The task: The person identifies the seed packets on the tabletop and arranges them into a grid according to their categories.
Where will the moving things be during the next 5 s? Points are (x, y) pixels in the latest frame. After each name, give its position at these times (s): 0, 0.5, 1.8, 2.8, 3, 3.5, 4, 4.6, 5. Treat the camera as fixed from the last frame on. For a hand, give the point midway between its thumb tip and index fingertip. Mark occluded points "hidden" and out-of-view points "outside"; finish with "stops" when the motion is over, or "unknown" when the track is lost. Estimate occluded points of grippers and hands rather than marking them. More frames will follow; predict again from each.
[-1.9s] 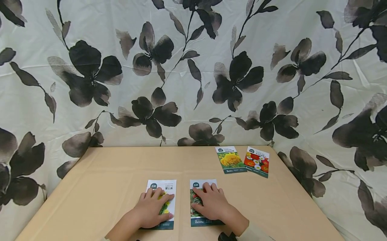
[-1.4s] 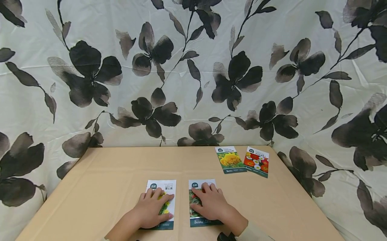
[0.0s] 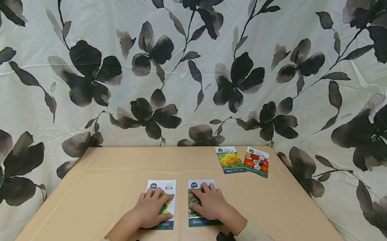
right hand: (188, 200) (188, 200) (190, 198) (199, 181) (202, 178) (207, 172) (215, 165) (220, 162) (223, 161)

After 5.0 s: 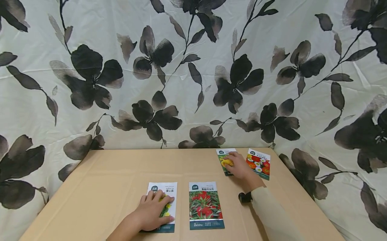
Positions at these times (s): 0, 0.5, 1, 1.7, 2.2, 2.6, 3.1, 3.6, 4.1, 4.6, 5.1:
right hand: (224, 163) (222, 161) (221, 161) (220, 162) (220, 162) (219, 163) (219, 163) (218, 164) (217, 164) stops

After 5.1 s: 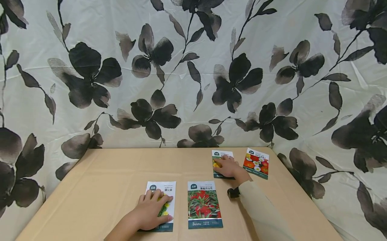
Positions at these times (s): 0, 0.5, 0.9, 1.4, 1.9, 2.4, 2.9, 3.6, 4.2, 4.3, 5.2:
yellow marigold seed packet: (224, 163) (224, 164) (224, 164) (223, 164) (223, 165) (222, 165) (223, 165) (222, 165) (217, 165) (217, 165) (212, 166)
right hand: (213, 165) (212, 164) (212, 164) (212, 164) (211, 165) (211, 166) (211, 166) (210, 167) (205, 166) (204, 167) (200, 166)

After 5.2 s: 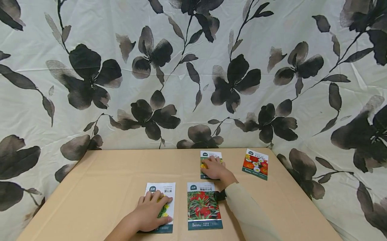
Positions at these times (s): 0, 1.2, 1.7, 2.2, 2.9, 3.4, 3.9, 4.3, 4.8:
yellow marigold seed packet: (212, 165) (206, 164) (203, 164) (200, 164) (197, 164) (195, 163) (194, 163) (193, 164) (190, 164)
right hand: (200, 166) (194, 165) (190, 165) (188, 165) (185, 164) (183, 164) (182, 164) (180, 164) (178, 164)

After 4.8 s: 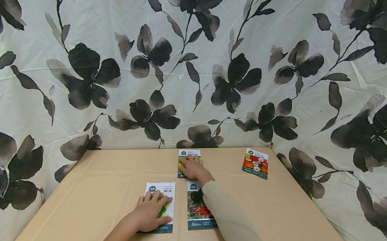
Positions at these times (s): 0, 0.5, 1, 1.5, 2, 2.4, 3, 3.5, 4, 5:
yellow marigold seed packet: (190, 163) (189, 163) (189, 163) (187, 163) (184, 163) (181, 163) (178, 163) (175, 162) (173, 162) (170, 162)
right hand: (178, 164) (177, 165) (177, 165) (174, 165) (171, 165) (168, 166) (165, 165) (162, 165) (160, 164) (156, 164)

